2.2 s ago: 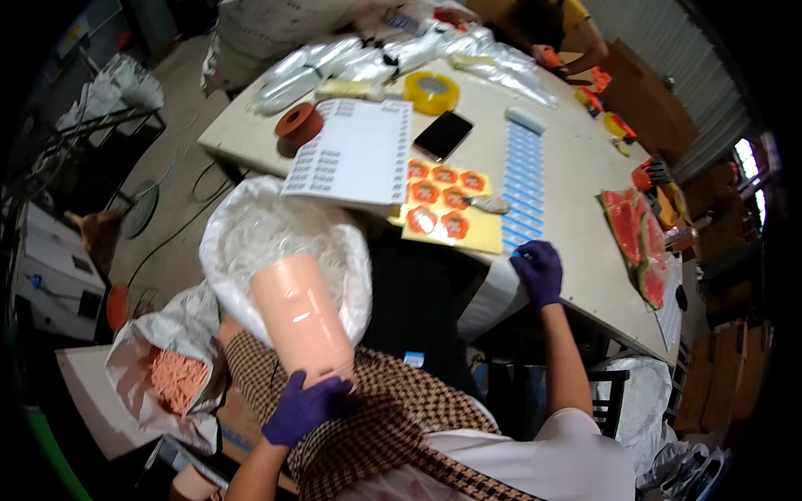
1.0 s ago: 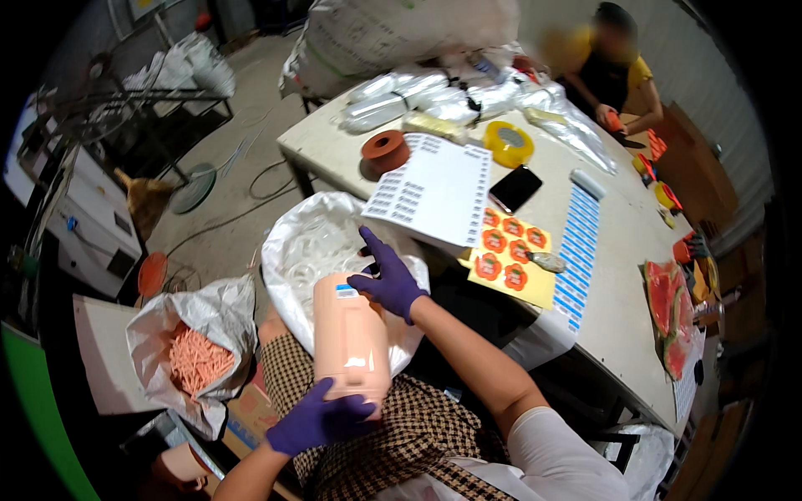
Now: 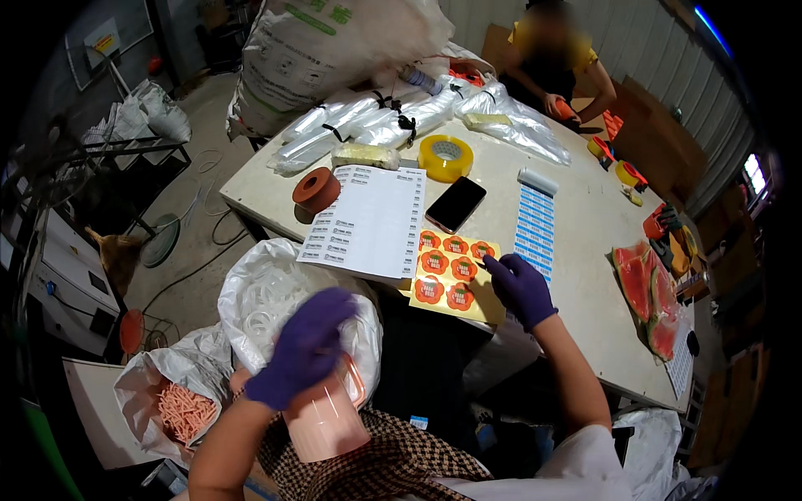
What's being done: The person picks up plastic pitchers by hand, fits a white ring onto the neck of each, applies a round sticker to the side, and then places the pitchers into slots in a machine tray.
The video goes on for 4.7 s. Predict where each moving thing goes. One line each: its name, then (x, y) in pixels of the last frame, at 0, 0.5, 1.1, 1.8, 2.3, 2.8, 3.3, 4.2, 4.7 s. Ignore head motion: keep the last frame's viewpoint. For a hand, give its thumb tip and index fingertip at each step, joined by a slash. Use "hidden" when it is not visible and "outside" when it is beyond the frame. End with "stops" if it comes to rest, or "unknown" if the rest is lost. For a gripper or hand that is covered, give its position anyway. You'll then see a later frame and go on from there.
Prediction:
pink plastic pitcher: (320, 407) (318, 392) (318, 392) (310, 393) (313, 394) (316, 393) (281, 420) (300, 424) (306, 423)
small knife with wrapped handle: (491, 267) (484, 287) (432, 335) (347, 404) (339, 406) (379, 284) hidden hidden (287, 421)
round orange flower sticker: (464, 268) (464, 268) (379, 335) (327, 392) (327, 396) (325, 396) (322, 429) hidden hidden
left hand: (338, 335)/(354, 306) (454, 317)/(463, 289) (308, 307)/(318, 277) (283, 384)/(279, 359) (299, 382)/(287, 355) (275, 337)/(258, 312) (250, 361)/(253, 355) (265, 372)/(259, 353) (270, 362)/(270, 349)
right hand: (496, 282)/(485, 263) (479, 294)/(478, 283) (416, 367)/(405, 342) (363, 416)/(342, 402) (357, 419)/(334, 405) (403, 297)/(395, 275) (362, 239)/(365, 229) (366, 303)/(351, 283) (329, 417)/(298, 414)

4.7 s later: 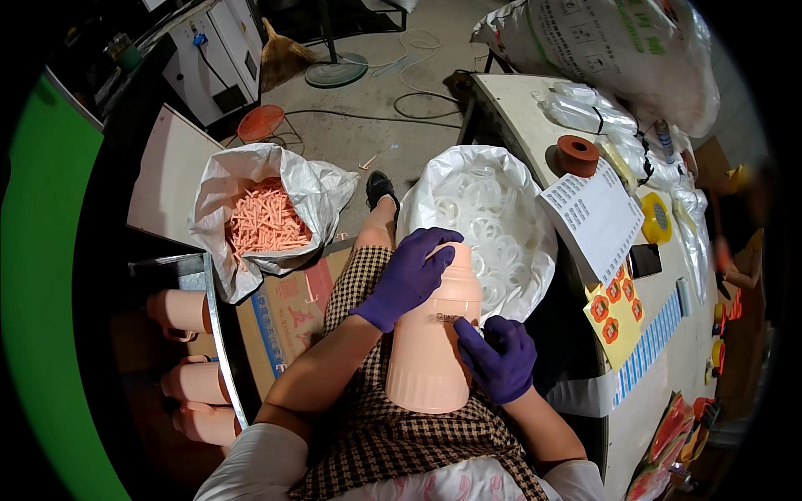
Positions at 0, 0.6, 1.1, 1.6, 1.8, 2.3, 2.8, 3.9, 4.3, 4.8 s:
pink plastic pitcher: (435, 331) (431, 329) (472, 308) hidden hidden hidden hidden hidden hidden hidden
pink plastic pitcher: (195, 382) (195, 382) (195, 382) (195, 382) (188, 385) (181, 380) (437, 294) (341, 327) (225, 234) (309, 334)
small knife with wrapped handle: (474, 328) (601, 275) (660, 242) stops
small clear text label: (447, 318) (422, 324) (445, 277) hidden hidden hidden hidden hidden hidden hidden
left hand: (452, 253)/(455, 240) (430, 280)/(426, 234) (437, 224)/(432, 199) (252, 323)/(243, 313) (226, 372)/(206, 369) (192, 382)/(177, 377) (399, 395)/(366, 328) (374, 351)/(355, 325) (225, 239)/(134, 214) (335, 355)/(295, 298)
right hand: (466, 341)/(458, 323) (602, 262)/(615, 231) (492, 361)/(503, 326) (653, 291)/(652, 267) (599, 310)/(605, 284) (579, 327)/(580, 304) (466, 333)/(479, 282) (361, 361)/(361, 347) (455, 290)/(452, 280) (496, 275)/(496, 271)

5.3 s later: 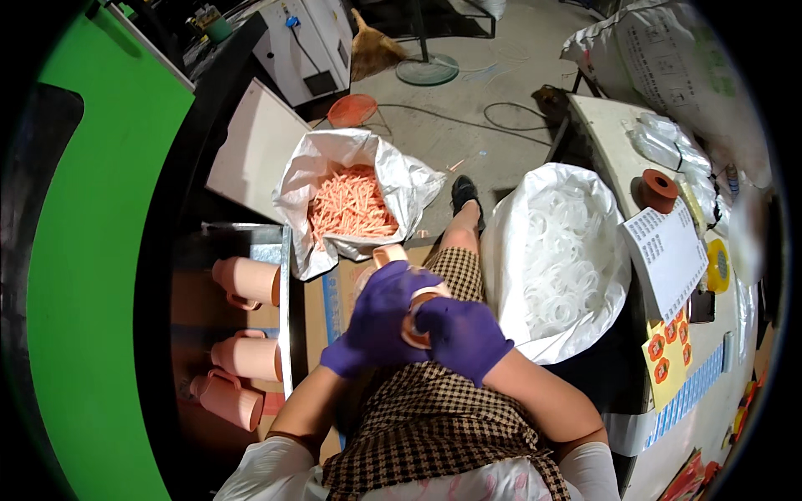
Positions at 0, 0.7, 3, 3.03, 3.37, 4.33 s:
pink plastic pitcher: (411, 304) (390, 292) (563, 331) (566, 332) (577, 355) (538, 357)
left hand: (439, 338)/(437, 282) (459, 343)/(472, 300) (494, 390)/(521, 417) (494, 390)/(521, 416) (497, 307)/(492, 292) (518, 274)/(535, 273)
right hand: (427, 331)/(421, 325) (449, 350)/(429, 339) (567, 285)/(575, 295) (570, 282)/(576, 295) (573, 317)/(553, 312) (665, 333)/(670, 335)

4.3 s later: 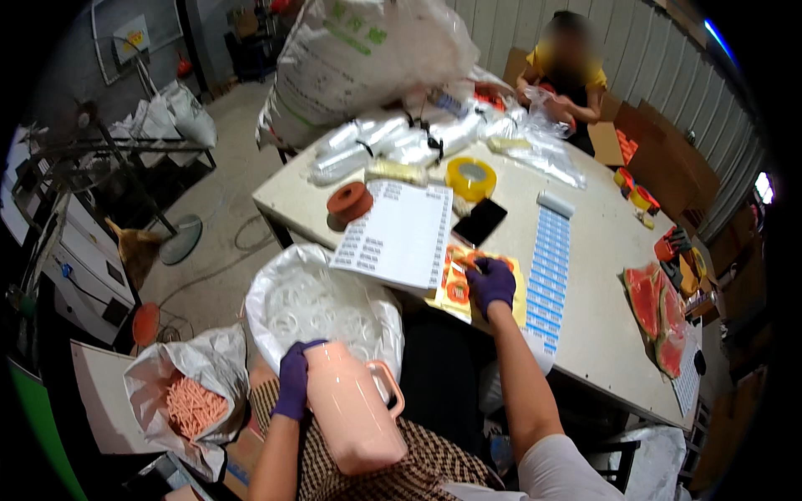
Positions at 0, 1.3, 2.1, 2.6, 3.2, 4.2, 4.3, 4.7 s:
small knife with wrapped handle: (460, 207) (460, 207) (460, 207) hidden hidden hidden (471, 203) (479, 197)
round orange flower sticker: hidden (481, 263) (474, 286) (369, 420) (352, 421) (371, 403) stops
left hand: (306, 362)/(317, 350) (303, 367)/(317, 347) (304, 361)/(318, 345) (310, 355)/(321, 349) (307, 357)/(320, 350) (316, 352)/(304, 354) (319, 349)/(310, 355) (320, 344)/(315, 341)
right hand: (466, 271)/(475, 265) (470, 274)/(476, 267) (484, 253)/(476, 266) (385, 407)/(388, 397) (365, 411)/(368, 405) (469, 208)/(467, 193) (463, 207)/(467, 194) (480, 207)/(479, 194)

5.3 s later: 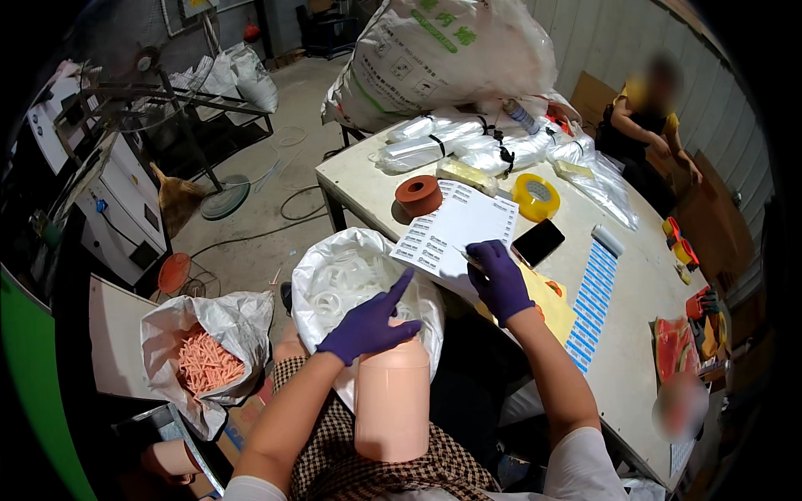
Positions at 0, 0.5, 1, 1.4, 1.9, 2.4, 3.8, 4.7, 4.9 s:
pink plastic pitcher: (392, 395) (406, 394) (400, 394) (385, 401) (388, 401) (384, 402) (725, 305) stops
small knife with wrapped handle: (476, 261) (454, 263) (509, 234) (421, 381) (411, 385) hidden (531, 230) stops
left hand: (418, 328)/(407, 274) (424, 311)/(438, 268) (411, 332)/(410, 305) (387, 332)/(393, 319) (391, 362)/(397, 318) (374, 392)/(387, 324) (427, 399)/(427, 393) (255, 382)/(245, 370) (268, 386)/(253, 372)
right hand: (469, 264)/(471, 252) (450, 267)/(452, 258) (513, 219)/(500, 220) (429, 395)/(411, 382) (419, 398)/(394, 389) (473, 348)/(460, 325) (598, 271)/(601, 254) (422, 389)/(407, 367) (389, 393)/(377, 371)

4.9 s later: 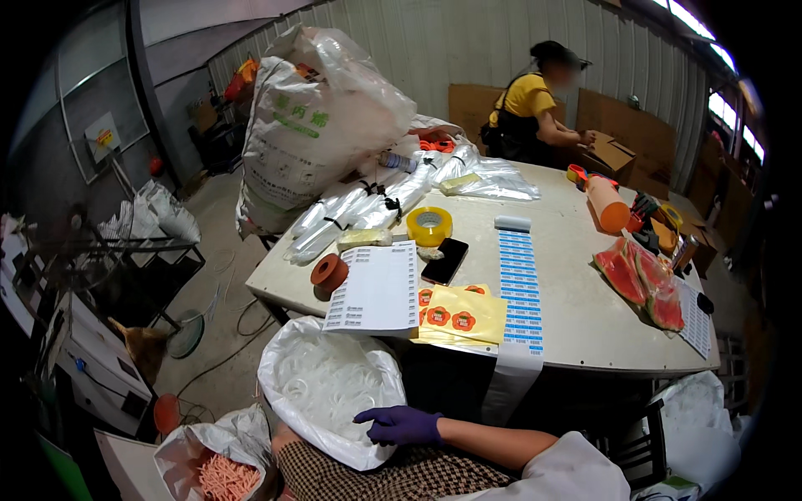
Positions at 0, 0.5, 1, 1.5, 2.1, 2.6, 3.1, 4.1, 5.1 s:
pink plastic pitcher: hidden hidden hidden (373, 420) (246, 474) outside (171, 482) outside (270, 495)
translucent white plastic ring: hidden hidden hidden hidden hidden hidden (293, 443) outside hidden
left hand: (277, 469)/(259, 461) (295, 461)/(265, 449) (310, 459)/(266, 442) (309, 434)/(286, 416) (272, 486)/(209, 461) outside/(274, 497) (173, 484)/(122, 487) outside/(233, 494) outside/(252, 480)
right hand: (370, 434)/(356, 422) (358, 481)/(336, 467) (332, 486)/(306, 440) (403, 428)/(374, 408) (355, 439)/(327, 430) outside (294, 463)/(273, 447) outside outside

